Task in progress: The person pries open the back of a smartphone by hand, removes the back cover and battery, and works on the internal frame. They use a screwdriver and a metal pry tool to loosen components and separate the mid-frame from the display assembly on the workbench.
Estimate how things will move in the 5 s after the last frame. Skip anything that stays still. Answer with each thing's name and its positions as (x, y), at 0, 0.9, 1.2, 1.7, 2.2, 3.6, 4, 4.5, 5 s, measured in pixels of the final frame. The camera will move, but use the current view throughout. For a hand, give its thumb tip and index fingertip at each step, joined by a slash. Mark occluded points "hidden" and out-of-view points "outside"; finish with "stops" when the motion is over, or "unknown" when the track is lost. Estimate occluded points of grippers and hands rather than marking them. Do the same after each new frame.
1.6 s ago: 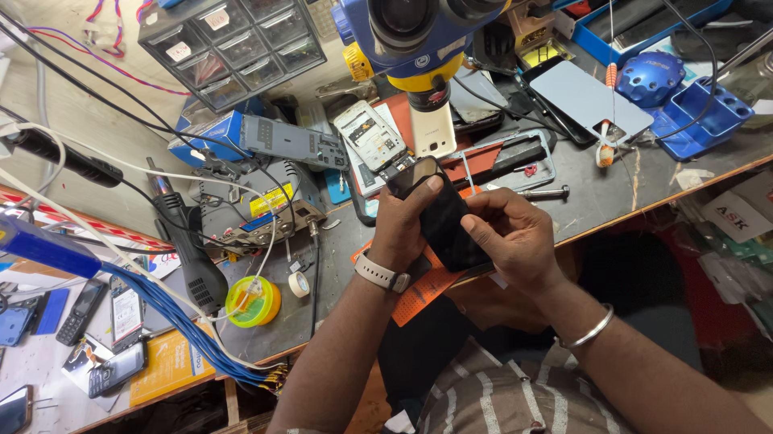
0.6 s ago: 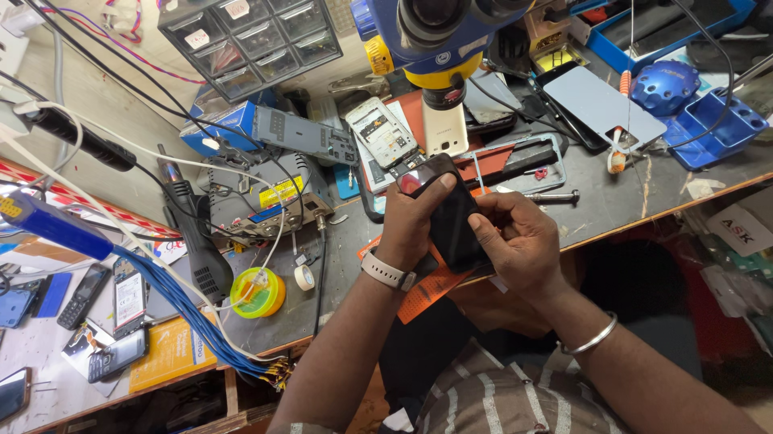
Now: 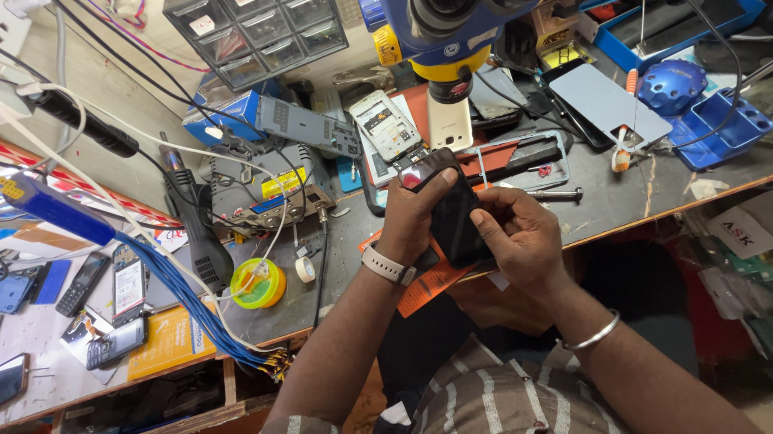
black smartphone with open back: (449, 207) (457, 214) (457, 215) (455, 215) (458, 226) (464, 229) stops
left hand: (450, 176)/(448, 162) (457, 184)/(457, 169) (458, 183)/(459, 167) (452, 187)/(454, 173) (444, 204)/(455, 202) (462, 203)/(465, 196) (461, 199)/(467, 188) (462, 193)/(466, 177) (466, 198)/(472, 183)
right hand: (476, 218)/(476, 201) (495, 210)/(486, 209) (496, 208)/(483, 213) (496, 206)/(480, 214) (495, 228)/(485, 234) (502, 229)/(490, 234) (502, 227)/(492, 231) (508, 223)/(493, 225) (504, 222)/(498, 228)

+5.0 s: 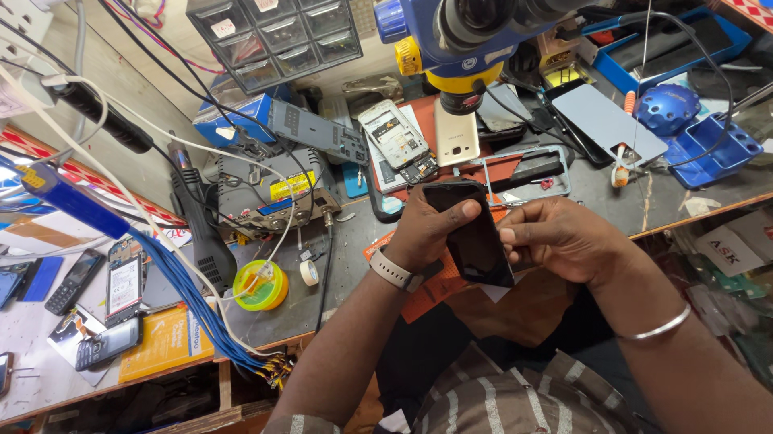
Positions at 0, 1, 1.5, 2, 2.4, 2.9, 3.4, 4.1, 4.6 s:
black smartphone with open back: (471, 234) (465, 225) (462, 239) (461, 238) (461, 237) (461, 235) (462, 237) (457, 229) (409, 244)
left hand: (474, 206)/(478, 193) (462, 187)/(468, 174) (453, 209)/(469, 206) (455, 204)/(469, 200) (457, 200)/(469, 199) (455, 197)/(467, 189) (458, 197)/(471, 187) (424, 189)/(453, 187) (367, 167)/(445, 162)
right hand: (508, 231)/(501, 237) (509, 209)/(499, 208) (498, 252)/(489, 244) (489, 248)/(481, 244) (492, 245)/(485, 239) (490, 241)/(485, 237) (493, 242)/(487, 236) (491, 244)/(471, 211) (432, 271)/(455, 223)

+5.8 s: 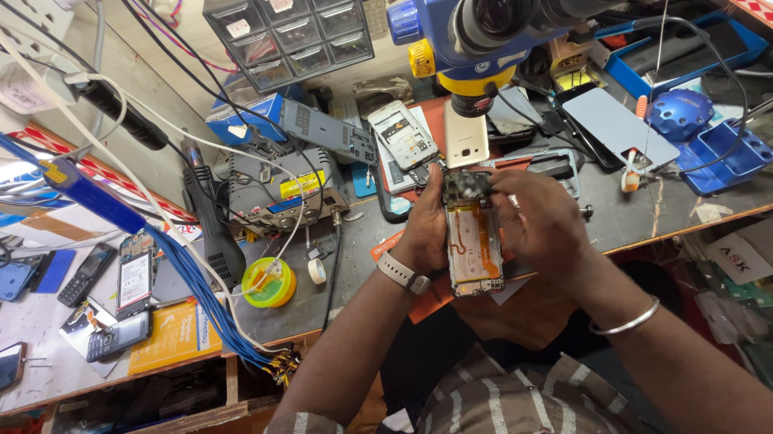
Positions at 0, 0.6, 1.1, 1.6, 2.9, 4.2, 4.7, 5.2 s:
black smartphone with open back: (472, 233) (470, 227) (468, 218) (476, 219) (484, 252) (496, 246) (484, 237) (492, 235)
black motherboard cover plate: (466, 187) (535, 173) (543, 175) stops
left hand: (427, 165)/(491, 174) (422, 161)/(489, 167) (399, 152)/(462, 148) outside (474, 232)/(473, 233) (449, 264)/(446, 245) (452, 241)/(444, 225) (462, 235)/(453, 216)
right hand: (497, 198)/(498, 187) (544, 197)/(548, 185) (483, 236)/(467, 233) (493, 228)/(478, 229) (494, 223)/(484, 221) (520, 286)/(487, 210) (520, 252)/(500, 236) (509, 249)/(514, 210)

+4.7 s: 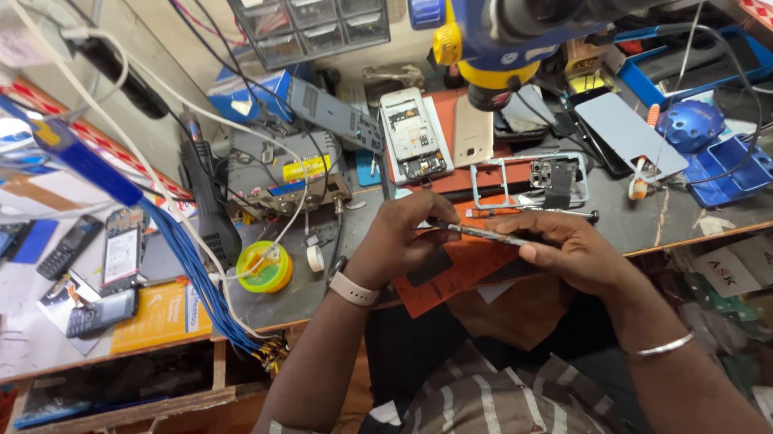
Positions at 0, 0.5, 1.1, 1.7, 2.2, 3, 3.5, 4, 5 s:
left hand: (457, 237)/(451, 220) (468, 231)/(459, 211) (465, 225)/(456, 207) (466, 240)/(450, 213) (459, 238)/(448, 212) (466, 225)/(450, 215) (438, 227)/(448, 209) (441, 240)/(454, 211) (443, 209)/(456, 214)
right hand: (524, 252)/(503, 235) (513, 248)/(521, 209) (530, 257)/(532, 213) (522, 256)/(529, 217) (524, 253)/(529, 217) (522, 254)/(528, 220) (523, 249)/(529, 218) (516, 255)/(531, 218) (518, 231)/(526, 204)

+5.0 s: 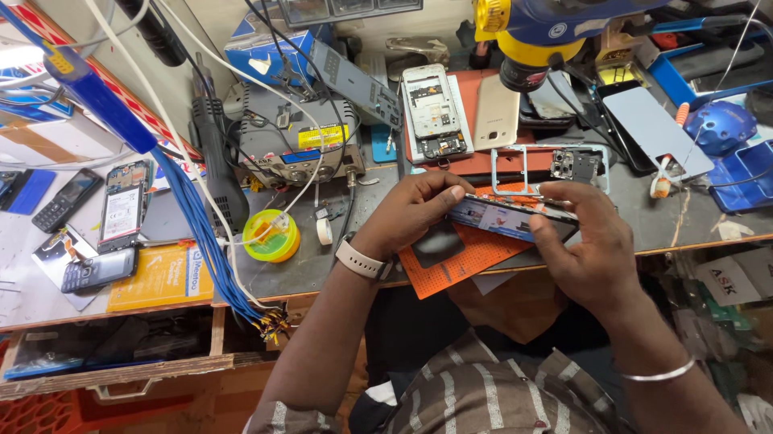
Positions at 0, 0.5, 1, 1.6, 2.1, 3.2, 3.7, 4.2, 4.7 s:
right hand: (538, 220)/(549, 192) (515, 212)/(516, 202) (512, 220)/(517, 209) (510, 217)/(514, 212) (513, 216)/(510, 210) (507, 209)/(512, 216) (500, 210)/(508, 218) (499, 210)/(507, 218) (503, 211)/(506, 212)

